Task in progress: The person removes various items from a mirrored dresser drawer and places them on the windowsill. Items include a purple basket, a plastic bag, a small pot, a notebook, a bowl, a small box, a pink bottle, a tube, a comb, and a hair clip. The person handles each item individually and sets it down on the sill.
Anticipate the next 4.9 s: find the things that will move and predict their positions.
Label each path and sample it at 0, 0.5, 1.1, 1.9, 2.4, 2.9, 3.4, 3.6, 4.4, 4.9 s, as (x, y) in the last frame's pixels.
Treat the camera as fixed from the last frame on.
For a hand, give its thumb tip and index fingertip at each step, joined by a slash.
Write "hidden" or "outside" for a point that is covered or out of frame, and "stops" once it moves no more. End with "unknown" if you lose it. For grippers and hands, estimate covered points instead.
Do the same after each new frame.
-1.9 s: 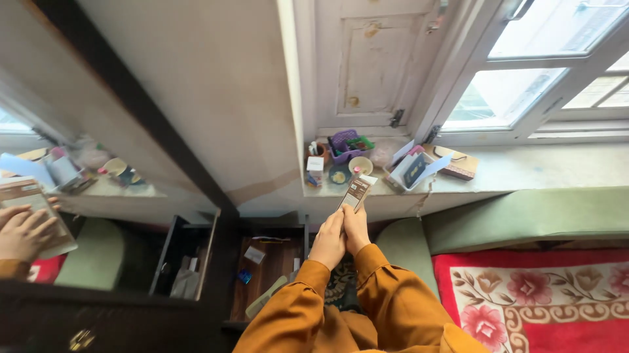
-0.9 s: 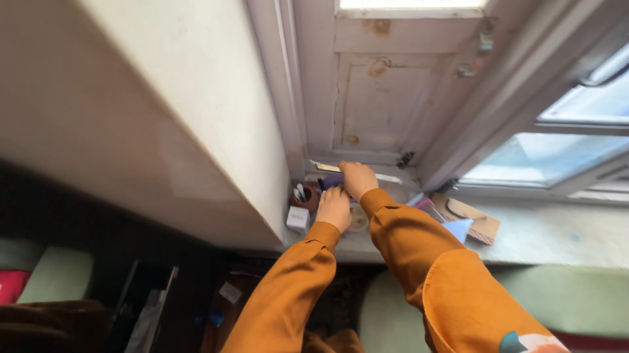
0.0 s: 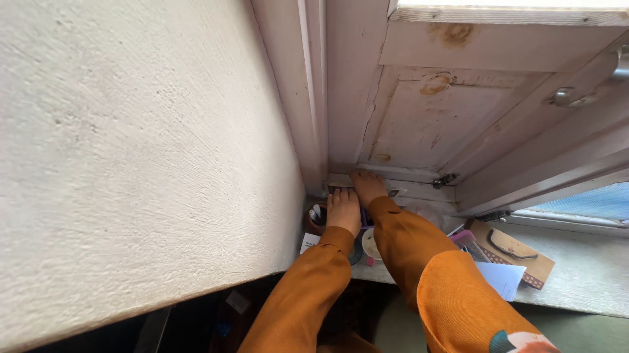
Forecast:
white papers: hidden hidden hidden outside outside outside (273, 343) outside (251, 333) (235, 337)
left hand: (352, 213)/(350, 191) (351, 217)/(349, 194) (337, 281)/(338, 260) outside outside outside (272, 347)/(272, 345) (273, 351)/(268, 345) (240, 341)/(245, 341) (225, 348)/(228, 343)
right hand: (355, 189)/(352, 175) (356, 197)/(352, 182) (349, 266)/(338, 251) outside outside outside outside/(272, 349) outside outside/(278, 346) outside/(257, 345)

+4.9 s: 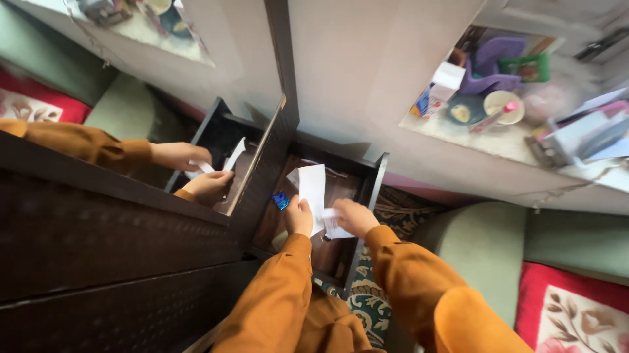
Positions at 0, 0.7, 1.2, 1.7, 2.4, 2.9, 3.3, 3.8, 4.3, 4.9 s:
white papers: (313, 196) (389, 224) (405, 208) (465, 189) (524, 133) (561, 93) (561, 73) (573, 79) stops
left hand: (303, 202)/(304, 202) (393, 211)/(388, 193) (402, 213)/(396, 198) (455, 163)/(452, 148) (536, 144)/(495, 130) (555, 108)/(509, 109) (595, 70)/(551, 70) (578, 69)/(547, 71) (623, 22)/(620, 22) (553, 50)/(554, 38)
right hand: (338, 219)/(334, 209) (421, 198)/(414, 193) (457, 225)/(453, 209) (567, 208)/(573, 181) (615, 147)/(597, 134) outside (617, 64)/(595, 65) (596, 75)/(584, 64) outside outside

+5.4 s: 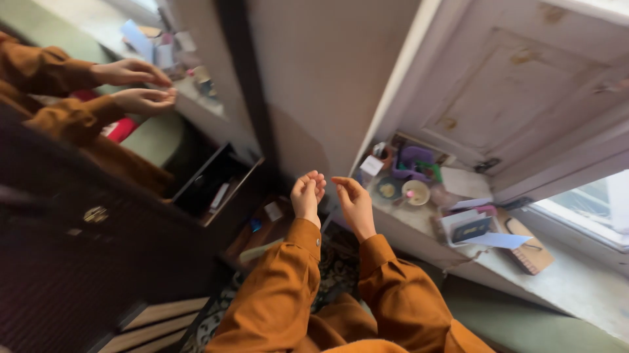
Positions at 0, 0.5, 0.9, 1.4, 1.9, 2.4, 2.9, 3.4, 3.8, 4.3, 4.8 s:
yellow and black utility knife: hidden hidden (286, 206) (286, 206) (286, 206) (283, 209) (282, 207) (286, 213) (301, 225) (366, 216) (418, 212)
pale pink pen: hidden hidden (277, 204) (277, 204) (280, 198) (283, 203) (284, 200) (288, 207) (300, 224) (373, 216) (432, 211)
left hand: (314, 181)/(316, 173) (246, 216)/(242, 212) (258, 234)/(256, 229) (271, 225)/(272, 218) (276, 219)/(278, 212) (277, 220)/(275, 214) (288, 217)/(280, 214) (298, 227)/(294, 218) (309, 242)/(309, 231) (376, 235)/(370, 224) (424, 227)/(417, 221)
right hand: (340, 186)/(333, 178) (271, 228)/(266, 221) (266, 244)/(272, 234) (281, 233)/(289, 220) (294, 212)/(297, 204) (291, 220)/(297, 215) (279, 218)/(286, 220) (277, 234)/(280, 226) (290, 254)/(305, 234) (370, 240)/(370, 225) (417, 231)/(411, 224)

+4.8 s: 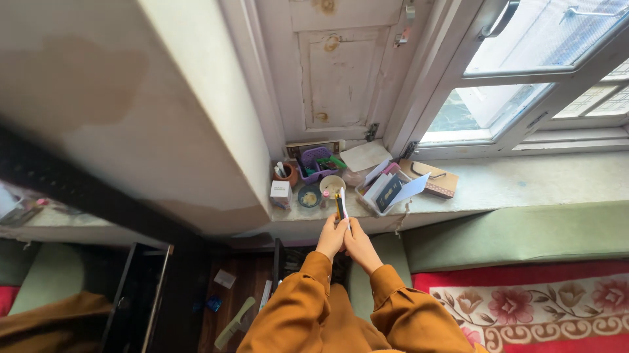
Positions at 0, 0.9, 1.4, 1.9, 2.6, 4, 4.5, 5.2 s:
yellow and black utility knife: (340, 207) (357, 148) (354, 150) (355, 156) stops
pale pink pen: (344, 205) (363, 150) (364, 147) (358, 146) (351, 154) stops
long white medicine box: (266, 293) (266, 293) (266, 293) (266, 293) (266, 293) (266, 293) (266, 293) (282, 283)
left hand: (350, 219)/(344, 214) (356, 150)/(345, 151) (354, 149)/(348, 148) (350, 155)/(351, 152) (327, 204)/(331, 194) (206, 326)/(210, 316) (226, 323)/(230, 313) (248, 305)/(248, 302)
right hand: (345, 226)/(339, 221) (359, 150)/(362, 156) (366, 152)/(368, 151) (361, 149)/(358, 146) (332, 198)/(326, 194) (235, 335)/(238, 327) (265, 322)/(261, 316) (271, 293)/(271, 290)

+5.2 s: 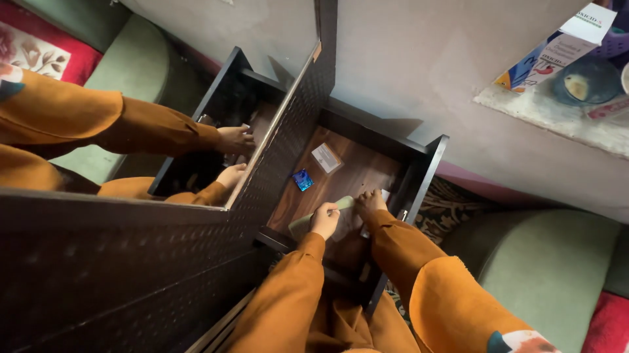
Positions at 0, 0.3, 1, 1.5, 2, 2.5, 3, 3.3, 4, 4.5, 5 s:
pale green comb: (316, 218) (316, 218) (323, 215) (327, 176) (317, 200) (317, 197) (331, 211) (348, 234) outside outside outside
long white medicine box: (378, 204) (387, 204) (301, 191) (304, 197) (300, 190) (304, 187) (321, 193) (341, 209) (604, 238) outside outside
small clear labelled box: (326, 158) (326, 158) (326, 158) (326, 158) (326, 158) (320, 165) (345, 185) (382, 228) outside outside outside
left hand: (338, 210)/(337, 206) (342, 213)/(339, 207) (314, 208)/(303, 204) (317, 208)/(307, 207) (321, 192)/(311, 198) (322, 191)/(309, 193) (339, 204)/(321, 199) (361, 236)/(347, 224) outside/(599, 268) outside outside
right hand: (361, 209)/(360, 204) (363, 220)/(365, 215) (326, 216)/(328, 201) (330, 196)/(333, 195) (329, 174)/(333, 177) (321, 180)/(342, 160) (352, 192)/(354, 197) (388, 245)/(391, 259) outside outside outside

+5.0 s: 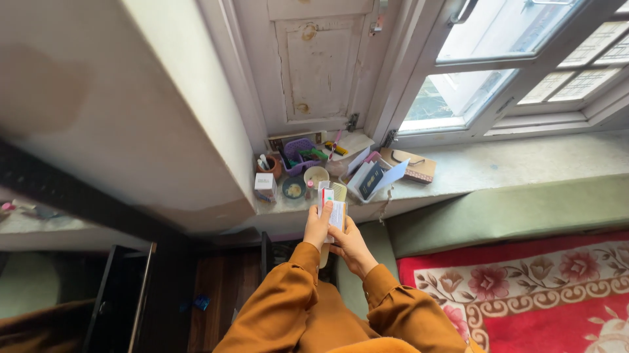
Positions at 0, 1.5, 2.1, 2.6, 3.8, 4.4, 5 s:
pale green comb: (332, 221) (349, 144) (343, 152) (343, 152) (343, 152) (343, 152) hidden
long white medicine box: (324, 199) (337, 137) (330, 140) (330, 140) (330, 140) (330, 140) hidden
small clear labelled box: (336, 215) (346, 135) (342, 134) (342, 134) (342, 134) (342, 134) hidden
left hand: (332, 201)/(328, 209) (339, 139)/(334, 141) (318, 148)/(321, 142) (298, 190)/(300, 184) (189, 320)/(189, 315) (205, 319)/(204, 315) (237, 304)/(233, 300)
right hand: (323, 223)/(333, 214) (351, 137)/(354, 132) (330, 147)/(326, 143) (314, 190)/(309, 184) (227, 297)/(227, 292) (230, 323)/(243, 317) (244, 300)/(256, 295)

